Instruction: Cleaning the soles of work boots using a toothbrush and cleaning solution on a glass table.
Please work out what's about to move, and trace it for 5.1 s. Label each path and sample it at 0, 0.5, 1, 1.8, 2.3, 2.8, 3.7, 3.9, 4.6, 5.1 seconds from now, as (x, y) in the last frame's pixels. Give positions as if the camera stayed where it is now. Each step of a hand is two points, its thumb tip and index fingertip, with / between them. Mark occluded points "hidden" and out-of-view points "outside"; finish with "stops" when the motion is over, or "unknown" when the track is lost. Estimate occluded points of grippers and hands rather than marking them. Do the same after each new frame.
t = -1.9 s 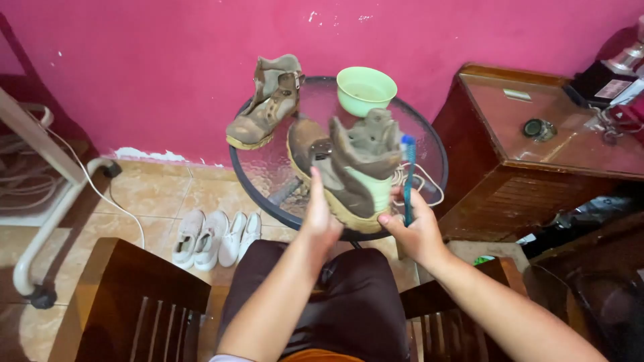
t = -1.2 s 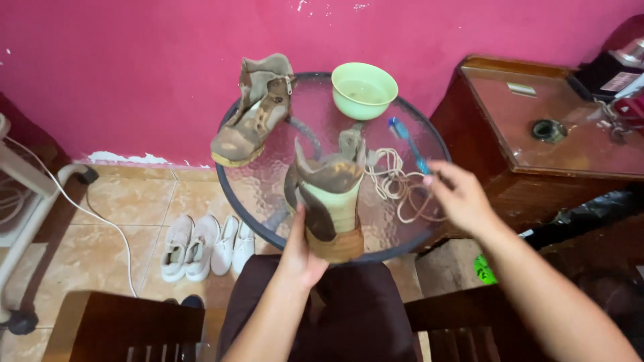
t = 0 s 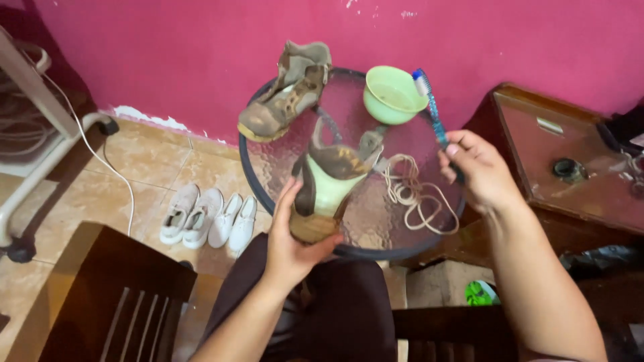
brown work boot with pale green heel: (328, 186) (341, 187) (355, 194) (361, 198) (365, 193) (360, 196) (372, 207) (358, 200) (352, 207) (352, 201)
blue toothbrush: (436, 119) (361, 198) (385, 207) (372, 207) (381, 207) (390, 206) (359, 238) (400, 214) (398, 206) (364, 228)
left hand: (343, 242)/(298, 182) (345, 234)/(311, 180) (359, 244)/(328, 188) (369, 245)/(341, 196) (367, 238)/(337, 189) (362, 244)/(327, 194) (374, 255)/(343, 203) (363, 252)/(329, 200) (357, 257)/(324, 212) (356, 251)/(321, 205)
right hand: (448, 149)/(441, 139) (396, 224)/(385, 210) (417, 240)/(407, 220) (422, 238)/(412, 225) (409, 218)/(404, 208) (413, 225)/(409, 214) (400, 254)/(393, 242) (431, 232)/(429, 220) (424, 221)/(417, 210) (391, 245)/(386, 235)

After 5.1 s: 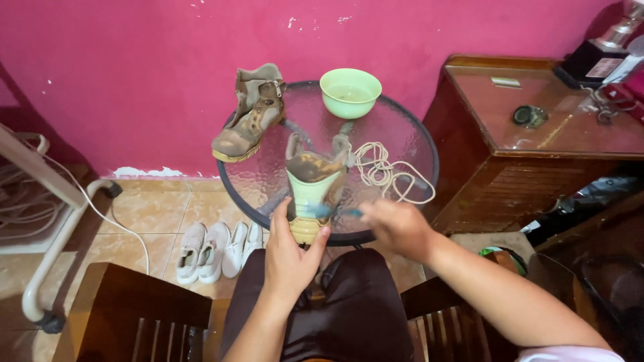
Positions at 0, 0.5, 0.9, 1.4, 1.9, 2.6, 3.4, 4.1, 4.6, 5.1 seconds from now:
brown work boot with pale green heel: (314, 187) (314, 186) (326, 189) (351, 201) (341, 185) (322, 177) (327, 181) (322, 183) (325, 186) (316, 185)
blue toothbrush: (337, 211) (360, 165) (351, 203) (364, 188) (352, 204) (332, 208) (326, 221) (355, 197) (340, 211) (366, 171)
left hand: (327, 230)/(288, 198) (332, 228)/(292, 198) (339, 234)/(303, 197) (364, 251)/(339, 210) (353, 231)/(321, 194) (333, 218)/(299, 186) (338, 227)/(303, 194) (336, 225)/(300, 195) (339, 229)/(303, 195) (338, 237)/(292, 192)
right hand: (366, 220)/(358, 212) (382, 185)/(377, 175) (390, 218)/(384, 204) (421, 220)/(390, 192) (404, 230)/(385, 212) (367, 212)/(358, 199) (360, 220)/(352, 208) (379, 204)/(371, 194) (373, 212)/(362, 203) (385, 184)/(377, 175)

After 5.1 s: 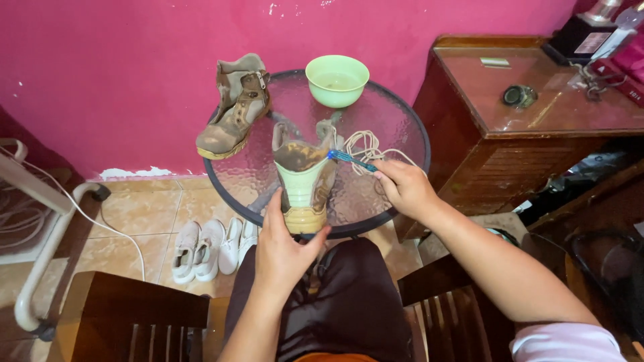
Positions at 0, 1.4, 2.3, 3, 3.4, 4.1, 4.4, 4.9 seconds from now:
brown work boot with pale green heel: (305, 178) (287, 180) (271, 127) (267, 157) (274, 149) (279, 190) (283, 202) (280, 206)
blue toothbrush: (355, 161) (355, 79) (315, 134) (297, 174) (296, 175) (295, 181) (316, 204) (312, 229)
left hand: (330, 230)/(280, 187) (298, 239)/(250, 197) (289, 131)/(260, 107) (289, 201)/(251, 165) (274, 205)/(274, 151) (297, 231)/(260, 185) (301, 258)/(284, 209) (290, 270)/(252, 218)
right hand: (376, 174)/(367, 165) (374, 67)/(373, 74) (331, 162)/(325, 157) (315, 195)/(305, 184) (314, 197)/(305, 187) (320, 195)/(309, 184) (347, 215)/(337, 204) (346, 240)/(331, 230)

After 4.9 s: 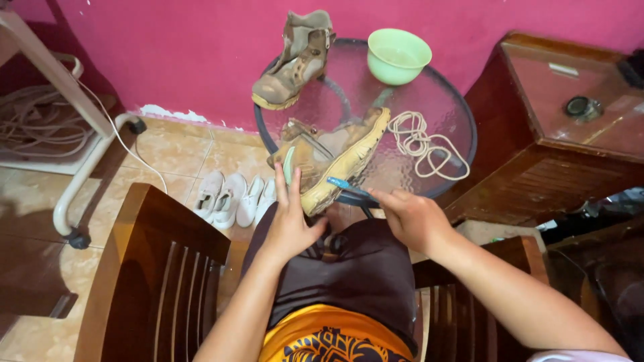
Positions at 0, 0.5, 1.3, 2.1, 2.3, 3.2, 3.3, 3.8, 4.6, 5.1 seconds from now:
brown work boot with pale green heel: (328, 161) (336, 159) (327, 162) (322, 158) (323, 158) (336, 156) (344, 156) (358, 158) (389, 150) (391, 142)
blue toothbrush: (353, 189) (345, 199) (348, 198) (351, 188) (341, 208) (362, 192) (347, 213) (364, 208) (416, 184) (414, 189)
left hand: (324, 223)/(300, 166) (335, 211)/(321, 179) (328, 208)/(310, 183) (331, 207)/(304, 183) (329, 213)/(306, 181) (343, 208)/(321, 176) (348, 209)/(329, 179) (359, 213)/(356, 185) (387, 210)/(381, 159) (391, 203)/(386, 152)
right hand: (384, 206)/(371, 194) (380, 220)/(361, 203) (384, 217)/(367, 203) (391, 209)/(374, 196) (379, 220)/(366, 215) (405, 220)/(385, 204) (384, 231)/(365, 217) (401, 218)/(381, 207) (453, 192)/(444, 186) (450, 197)/(441, 189)

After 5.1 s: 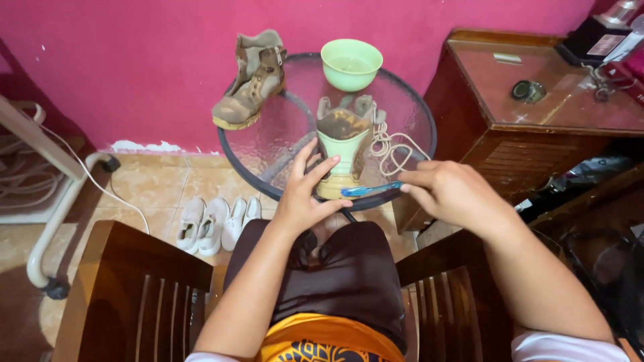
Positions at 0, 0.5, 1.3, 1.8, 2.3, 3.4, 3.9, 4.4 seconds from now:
brown work boot with pale green heel: (343, 147) (352, 149) (349, 155) (354, 156) (354, 156) (356, 158) (356, 162) (351, 159)
blue toothbrush: (372, 189) (352, 201) (371, 203) (389, 200) (367, 205) (358, 206) (391, 195) (385, 189)
left hand: (353, 205)/(339, 157) (362, 208)/(348, 160) (358, 213)/(345, 171) (363, 213)/(350, 172) (367, 212)/(352, 171) (370, 216)/(357, 177) (367, 219)/(354, 181) (364, 215)/(347, 176)
right hand: (406, 192)/(397, 186) (383, 202)/(382, 199) (401, 203)/(393, 197) (421, 206)/(413, 198) (396, 208)/(386, 200) (386, 212)/(378, 204) (420, 201)/(413, 195) (411, 197)/(403, 188)

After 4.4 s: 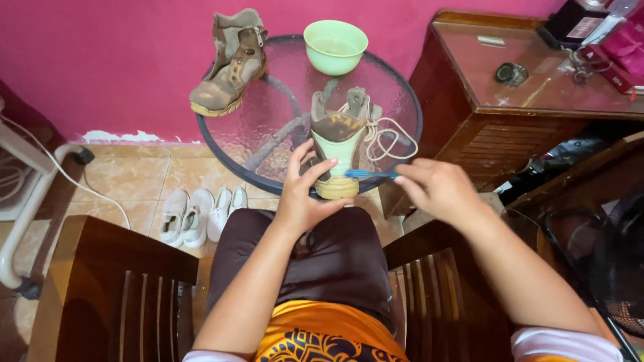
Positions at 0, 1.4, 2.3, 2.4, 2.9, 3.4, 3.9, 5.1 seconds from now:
brown work boot with pale green heel: (338, 144) (285, 149) (295, 153) (294, 155) (308, 155) (303, 152) (296, 130) (292, 124)
blue toothbrush: (373, 174) (325, 189) (317, 202) (334, 173) (324, 195) (330, 179) (384, 63) (357, 64)
left hand: (352, 201)/(335, 162) (306, 197)/(265, 170) (306, 205)/(286, 182) (306, 206)/(287, 185) (316, 209)/(295, 185) (310, 203)/(289, 182) (296, 183)/(279, 160) (296, 171)/(272, 140)
right hand: (399, 181)/(391, 172) (346, 198)/(338, 191) (342, 209)/(335, 204) (350, 185)/(346, 180) (352, 202)/(348, 193) (358, 190)/(353, 187) (402, 80)/(400, 74) (373, 87)/(368, 92)

